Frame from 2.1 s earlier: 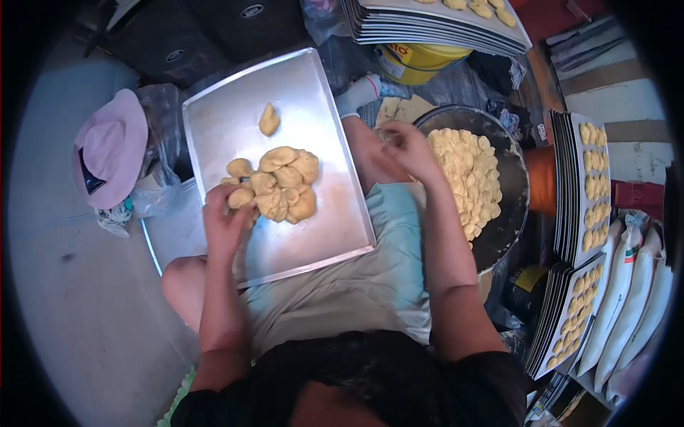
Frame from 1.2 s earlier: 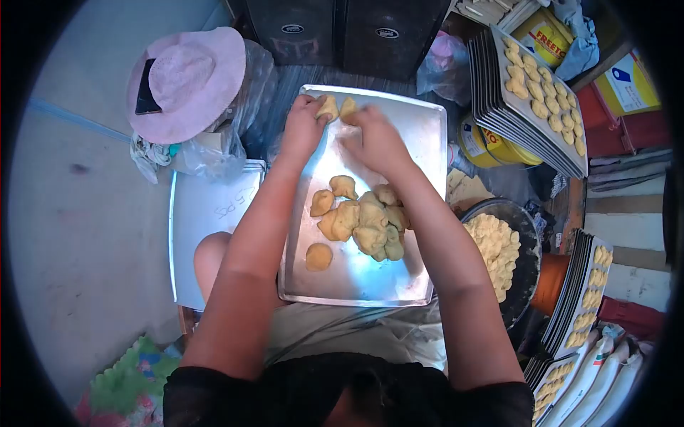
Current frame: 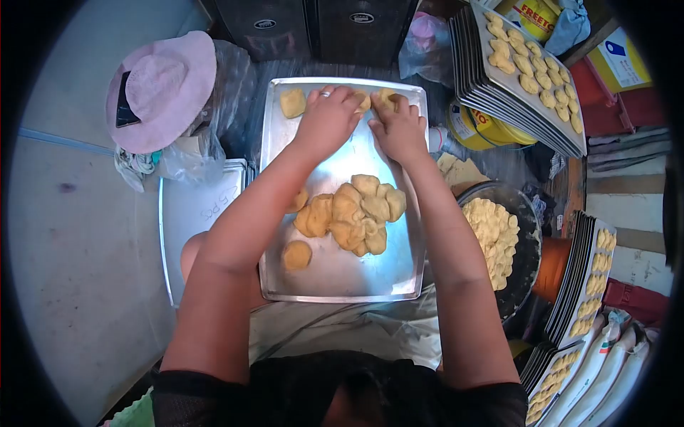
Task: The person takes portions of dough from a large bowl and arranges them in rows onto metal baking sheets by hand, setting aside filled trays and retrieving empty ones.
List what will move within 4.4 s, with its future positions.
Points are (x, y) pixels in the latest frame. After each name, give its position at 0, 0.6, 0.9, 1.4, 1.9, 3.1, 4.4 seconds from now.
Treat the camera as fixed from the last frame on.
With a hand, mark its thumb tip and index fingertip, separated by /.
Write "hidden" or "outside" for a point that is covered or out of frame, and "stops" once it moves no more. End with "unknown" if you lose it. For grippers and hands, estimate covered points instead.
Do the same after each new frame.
dough piece: hidden hidden hidden hidden (384, 175) (388, 149) (390, 147)
dough piece: hidden hidden hidden (313, 221) (313, 221) (293, 195) (290, 192)
left hand: (361, 114)/(360, 100) (299, 151)/(293, 132) (292, 112)/(284, 92) (332, 152)/(333, 132) (360, 155)/(363, 144) (297, 202)/(292, 181) (356, 239)/(356, 232)
right hand: (376, 123)/(382, 96) (324, 141)/(329, 127) (317, 219)/(314, 203) (359, 159)/(361, 141) (380, 179)/(376, 171) (329, 196)/(336, 172) (386, 151)/(389, 133)

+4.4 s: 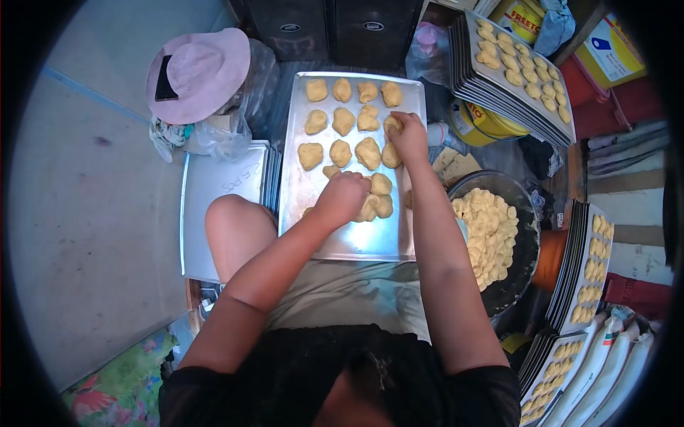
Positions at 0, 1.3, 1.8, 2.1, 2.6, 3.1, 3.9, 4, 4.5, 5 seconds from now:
dough piece: hidden (417, 201) (395, 183) (389, 188) stops
dough piece: hidden (362, 234) (362, 234) (362, 234) (362, 234) (362, 234) (357, 231) (358, 229) (369, 226) (371, 219)
dough piece: hidden hidden (382, 233) (382, 233) (382, 233) (382, 233) hidden hidden hidden (399, 216)
left hand: (363, 197)/(363, 192) (309, 187)/(309, 174) (362, 187)/(359, 184) (317, 159)/(309, 140) (336, 157)/(333, 143) (354, 130)/(354, 115) (308, 235)/(315, 215) (310, 234)/(316, 212) (344, 237)/(345, 219) (369, 241)/(374, 227)
right hand: (390, 128)/(393, 114) (370, 190)/(375, 179) (388, 185)/(401, 177) (390, 160)/(401, 142) (359, 156)/(363, 139) (390, 130)/(392, 114) (350, 246)/(349, 218) (353, 243)/(352, 218) (378, 237)/(365, 209) (391, 235)/(403, 225)

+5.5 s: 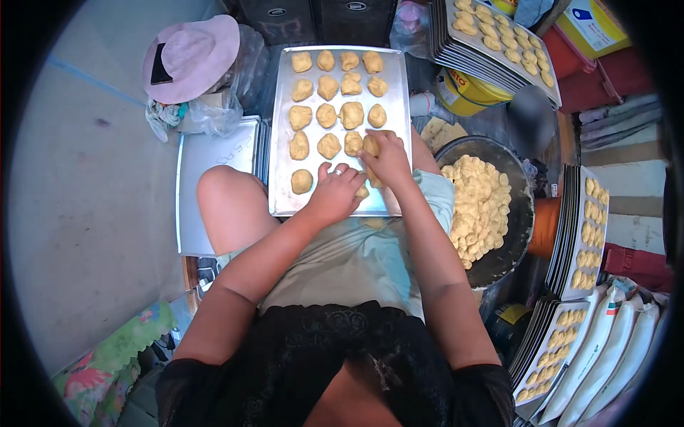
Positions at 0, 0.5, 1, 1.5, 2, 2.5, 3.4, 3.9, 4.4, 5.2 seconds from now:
left hand: (356, 200)/(364, 178) (333, 246)/(334, 238) (323, 270)/(325, 263) (321, 271)/(324, 266) (326, 246)/(322, 218) (333, 247)/(335, 222) (337, 162)/(338, 152) (353, 122)/(359, 111) (358, 191)/(363, 184) (329, 191)/(331, 171)
right hand: (368, 152)/(370, 133) (341, 245)/(341, 227) (334, 240)/(342, 241) (330, 238)/(336, 231) (318, 204)/(321, 196) (315, 194)/(317, 187) (468, 180)/(471, 171) (373, 123)/(380, 104) (377, 184)/(376, 163) (353, 193)/(353, 167)

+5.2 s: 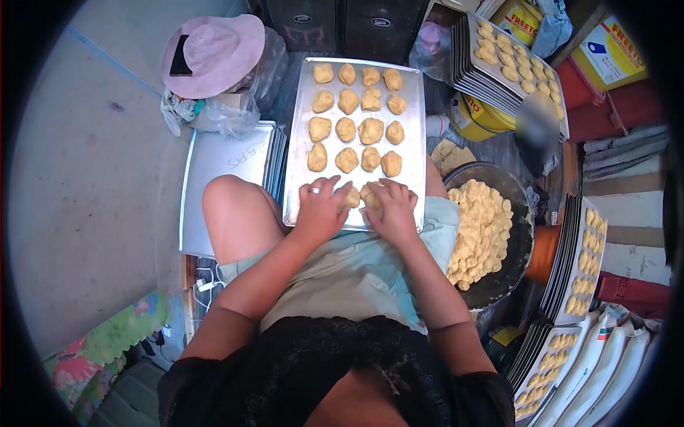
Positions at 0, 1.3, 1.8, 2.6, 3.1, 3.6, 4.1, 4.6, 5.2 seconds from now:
left hand: (345, 206)/(349, 186) (325, 78)/(315, 65) (349, 75)/(346, 64) (323, 142)/(313, 127) (332, 143)/(327, 127) (340, 169)/(337, 149) (331, 177)/(329, 156) (327, 206)/(322, 181) (316, 200)/(314, 180)
right hand: (368, 210)/(371, 184) (352, 80)/(349, 61) (380, 79)/(377, 64) (391, 131)/(398, 122) (376, 139)/(377, 120) (390, 170)/(391, 153) (372, 209)/(372, 188) (388, 215)/(395, 184) (350, 209)/(354, 180)

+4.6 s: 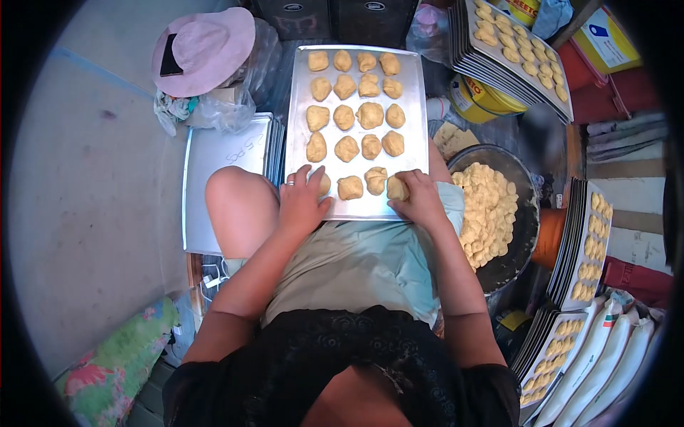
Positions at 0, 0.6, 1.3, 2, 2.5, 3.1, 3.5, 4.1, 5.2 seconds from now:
left hand: (328, 198)/(322, 172) (317, 192)/(314, 172) (380, 187)/(383, 170) (352, 143)/(350, 125) (330, 115)/(324, 98) (359, 98)/(354, 74) (366, 139)/(358, 110) (375, 177)/(371, 148) (365, 200)/(371, 178)
right hand: (392, 204)/(398, 172) (352, 200)/(355, 170) (397, 182)/(400, 157) (392, 124)/(398, 100) (367, 124)/(369, 100) (369, 90)/(370, 68) (373, 134)/(369, 115) (396, 151)/(392, 135) (383, 190)/(382, 173)

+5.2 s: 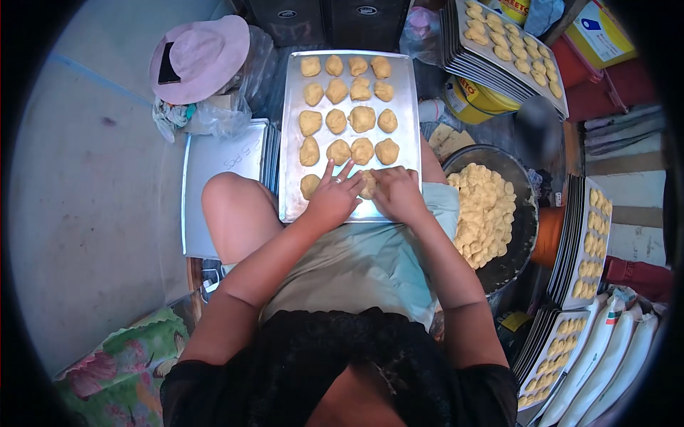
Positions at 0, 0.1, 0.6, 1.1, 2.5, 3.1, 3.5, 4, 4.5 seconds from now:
left hand: (358, 202)/(364, 181) (356, 206)/(362, 184) (338, 198)/(341, 186) (339, 199)/(337, 184) (310, 171)/(314, 155) (329, 176)/(331, 158) (348, 195)/(354, 177) (199, 181)/(189, 170) (225, 252)/(228, 258)
right hand: (375, 191)/(374, 175) (372, 194)/(371, 176) (364, 201)/(357, 182) (375, 199)/(364, 183) (334, 174)/(333, 153) (380, 156)/(378, 141) (366, 199)/(365, 176) (342, 178)/(340, 152) (301, 220)/(291, 202)

